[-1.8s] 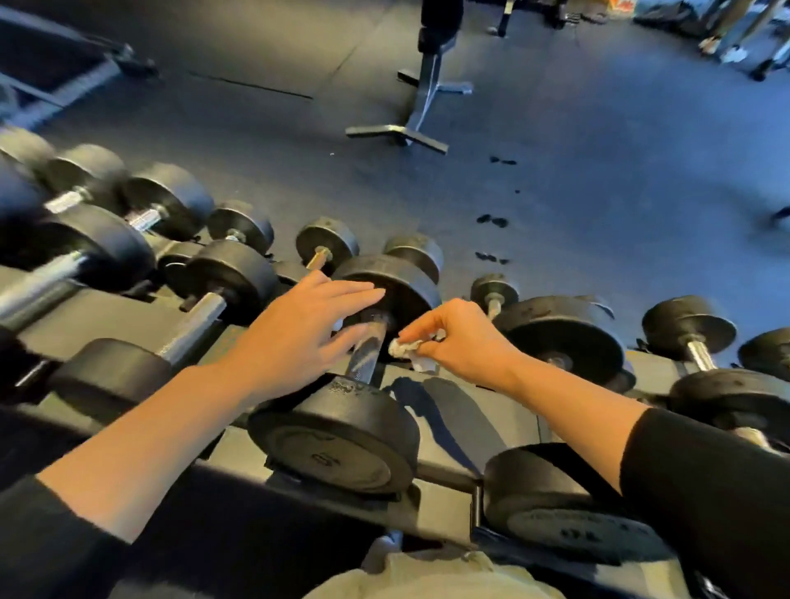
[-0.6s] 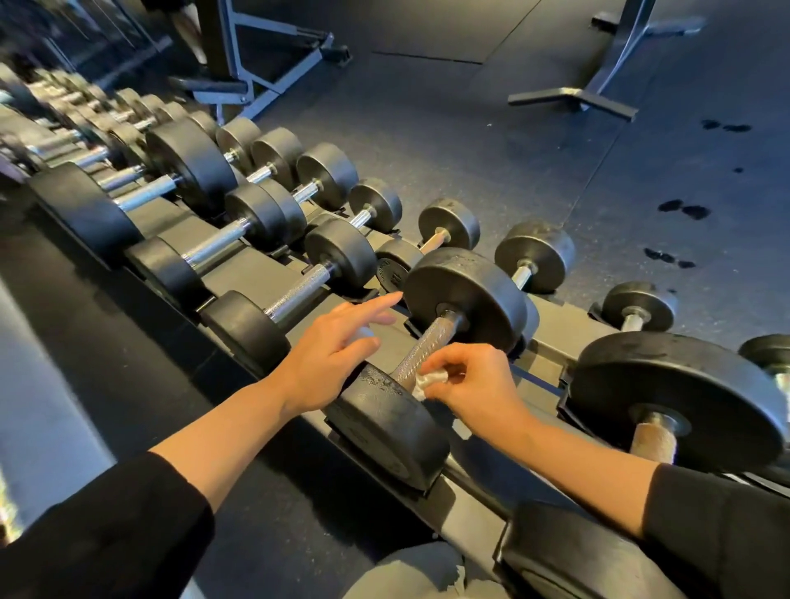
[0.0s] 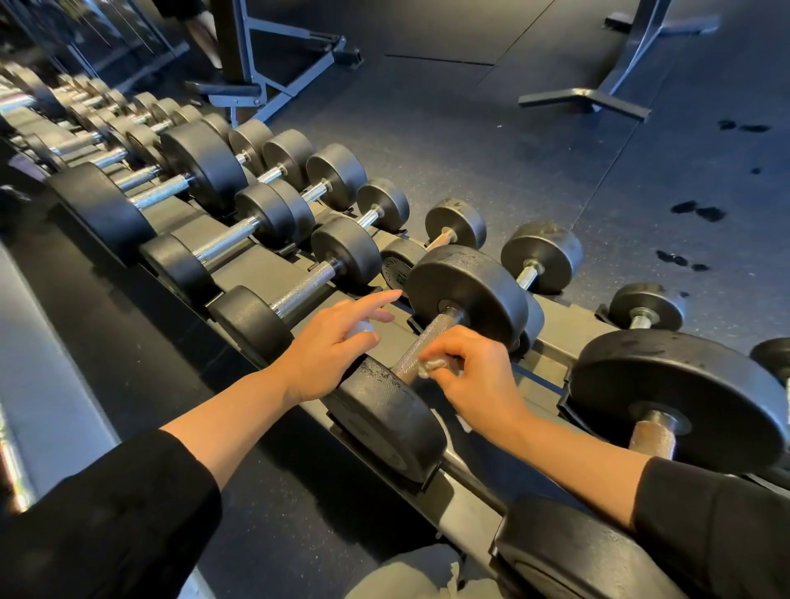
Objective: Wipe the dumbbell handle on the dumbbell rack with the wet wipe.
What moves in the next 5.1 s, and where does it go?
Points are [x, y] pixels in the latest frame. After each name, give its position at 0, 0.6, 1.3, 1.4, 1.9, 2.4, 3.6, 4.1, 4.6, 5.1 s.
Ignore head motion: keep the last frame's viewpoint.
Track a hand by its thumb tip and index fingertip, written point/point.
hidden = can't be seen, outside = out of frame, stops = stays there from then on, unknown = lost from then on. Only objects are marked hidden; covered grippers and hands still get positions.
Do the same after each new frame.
white wet wipe: [437, 367] [436, 325] [428, 325] [427, 326] [410, 354] [422, 320] [385, 312] [327, 277] stops
left hand: [379, 326]/[402, 289] [378, 323]/[400, 290] [388, 334]/[417, 299] [389, 339]/[422, 297] [396, 305]/[425, 253] [391, 306]/[418, 253] [377, 282]/[404, 236] [288, 263]/[303, 223] [259, 269]/[267, 231] [261, 269]/[273, 236]
right hand: [431, 364]/[419, 353] [448, 334]/[431, 326] [435, 332]/[414, 315] [435, 336]/[409, 318] [421, 354]/[396, 346] [414, 320]/[407, 307] [394, 312]/[385, 302] [328, 276]/[325, 263] [317, 277]/[322, 266] [321, 278]/[321, 270]

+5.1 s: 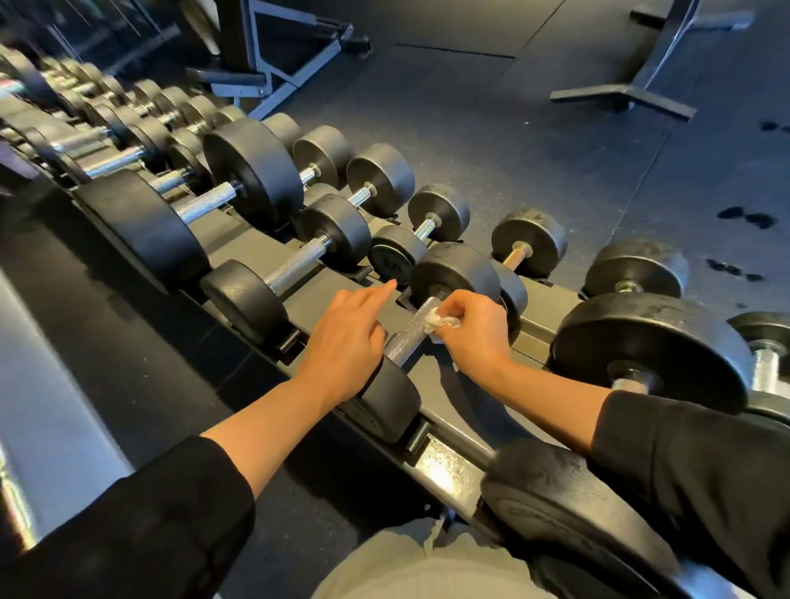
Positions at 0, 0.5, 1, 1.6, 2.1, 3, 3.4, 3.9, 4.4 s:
white wet wipe: [439, 322] [411, 353] [416, 332] [418, 312] [401, 341] [389, 321] [397, 324] [384, 334] [356, 269]
left hand: [376, 314]/[389, 271] [377, 314]/[392, 277] [374, 315]/[392, 275] [372, 311]/[387, 271] [379, 281]/[399, 244] [398, 280]/[429, 245] [400, 282]/[435, 248] [401, 279]/[436, 247] [354, 232]/[380, 196]
right hand: [438, 319]/[437, 309] [417, 345]/[410, 339] [418, 335]/[410, 325] [427, 316]/[415, 308] [393, 341]/[381, 339] [400, 323]/[387, 315] [408, 327]/[398, 316] [394, 342]/[378, 332] [360, 276]/[358, 270]

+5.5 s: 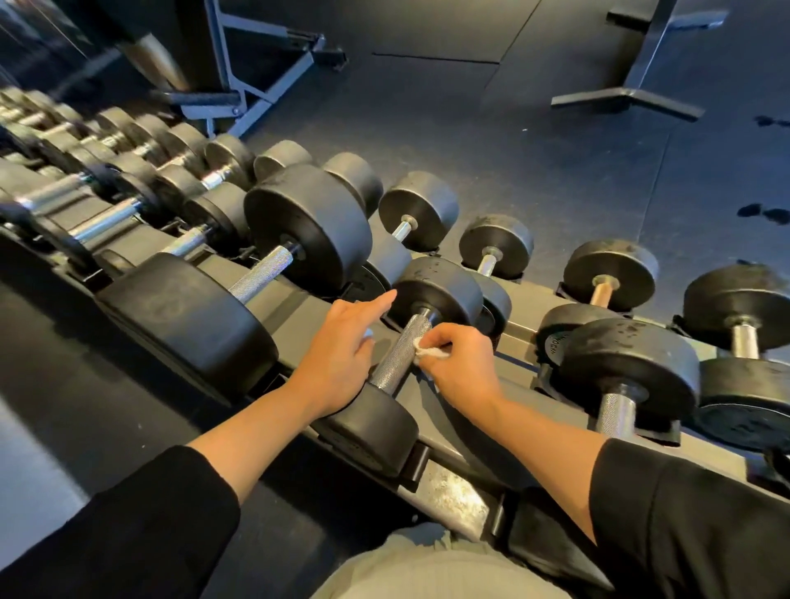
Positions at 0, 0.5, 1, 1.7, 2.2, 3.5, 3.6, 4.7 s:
white wet wipe: [430, 350] [411, 386] [425, 337] [415, 325] [391, 375] hidden hidden [366, 327]
left hand: [371, 332]/[392, 287] [365, 331]/[390, 290] [367, 330]/[388, 287] [368, 331]/[389, 287] [372, 334]/[390, 288] [370, 306]/[405, 268] [368, 303]/[404, 270] [359, 285]/[393, 256]
right hand: [419, 353]/[415, 345] [406, 389]/[398, 381] [425, 340]/[413, 322] [418, 332]/[402, 313] [412, 376]/[378, 372] [396, 324]/[388, 304] [398, 338]/[390, 320] [370, 334]/[360, 324]

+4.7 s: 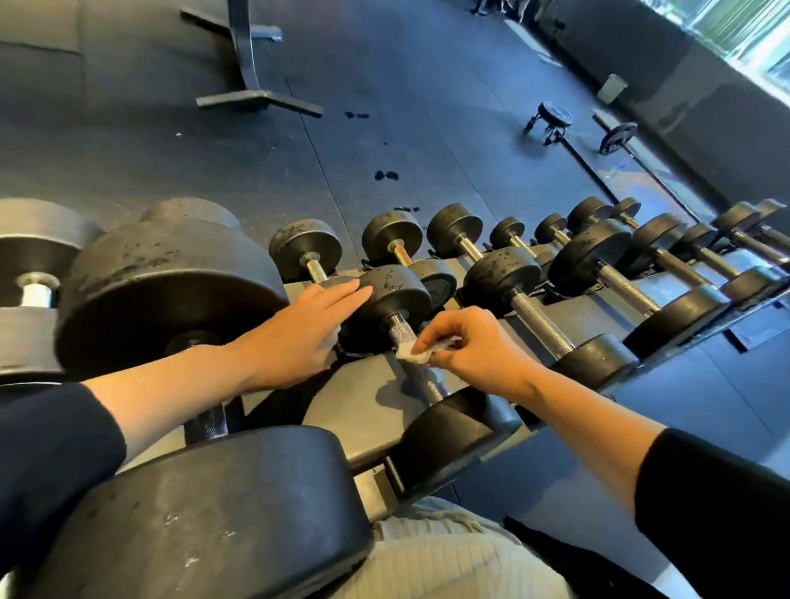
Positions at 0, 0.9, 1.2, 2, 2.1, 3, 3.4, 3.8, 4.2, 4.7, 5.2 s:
white wet wipe: [415, 352] [241, 366] [240, 364] [246, 424] [247, 432] [238, 430] [192, 382] [216, 428] [142, 376] [151, 409] [141, 402]
small white spray bottle: hidden [126, 401] [145, 448] hidden hidden [165, 440] [89, 430] [29, 405] hidden hidden hidden
left hand: [338, 331]/[371, 281] [171, 375]/[169, 274] [225, 405]/[176, 306] [252, 411]/[174, 333] [251, 413]/[173, 335] [252, 407]/[169, 331] [123, 378]/[115, 300] [59, 393]/[66, 300] [71, 395]/[65, 301] [75, 407]/[49, 309] [74, 410]/[43, 316]
right hand: [422, 355]/[411, 353] [238, 378]/[220, 363] [238, 367]/[234, 375] [227, 434]/[231, 423] [225, 452]/[218, 444] [226, 447]/[191, 446] [207, 370]/[156, 369] [215, 430]/[162, 439] [151, 374]/[118, 363] [146, 417]/[146, 411] [149, 399]/[127, 389]

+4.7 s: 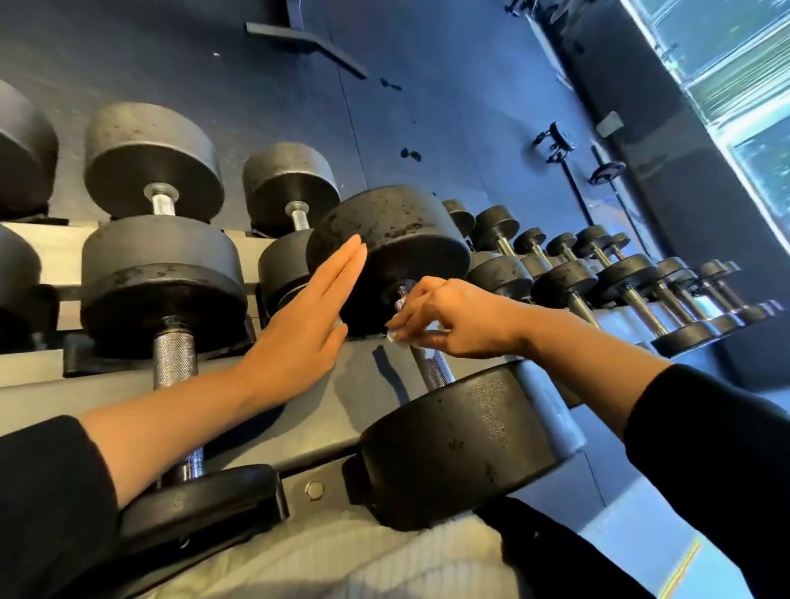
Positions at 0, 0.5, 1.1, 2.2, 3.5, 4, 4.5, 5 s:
white wet wipe: [401, 333] [397, 327] [346, 321] [205, 349] [176, 407] [173, 359] [173, 399] [174, 446]
left hand: [344, 321]/[364, 243] [343, 323]/[363, 248] [291, 293]/[309, 222] [102, 423]/[79, 329] [105, 422]/[87, 335] [87, 393]/[46, 304] [24, 366]/[83, 289] [77, 361]/[152, 291]
right hand: [406, 338]/[389, 334] [406, 326]/[383, 315] [355, 312]/[324, 305] [208, 332]/[190, 329] [187, 408]/[162, 403] [191, 362]/[147, 353] [137, 380]/[133, 380] [199, 425]/[142, 438]

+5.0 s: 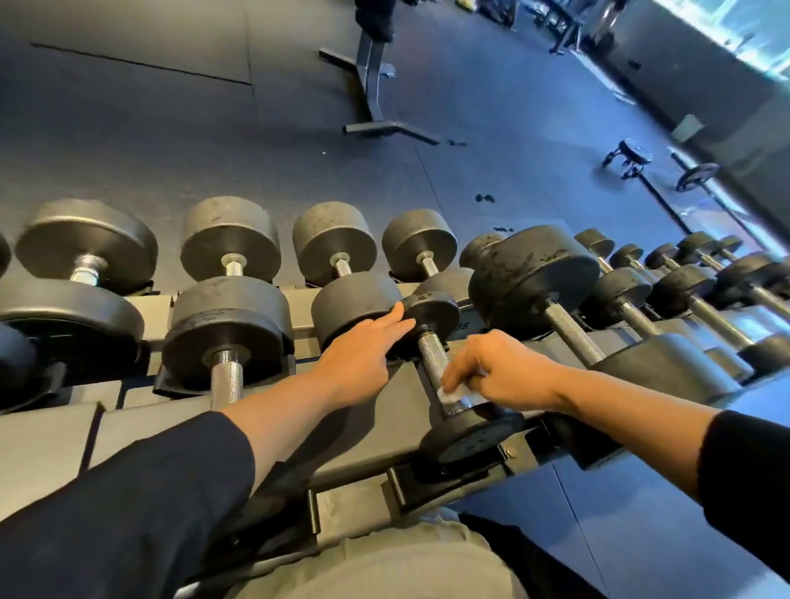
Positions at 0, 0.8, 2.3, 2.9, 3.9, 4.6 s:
white wet wipe: [454, 394] [432, 359] [249, 404] [233, 386] [220, 401] [196, 388]
left hand: [380, 352]/[412, 308] [377, 356]/[403, 294] [175, 408]/[161, 340] [187, 408]/[191, 350] [183, 407]/[160, 347] [138, 387]/[168, 322]
right hand: [466, 381]/[435, 389] [453, 359]/[425, 354] [243, 418]/[229, 397] [238, 380]/[221, 364] [234, 401]/[198, 401] [207, 389]/[180, 390]

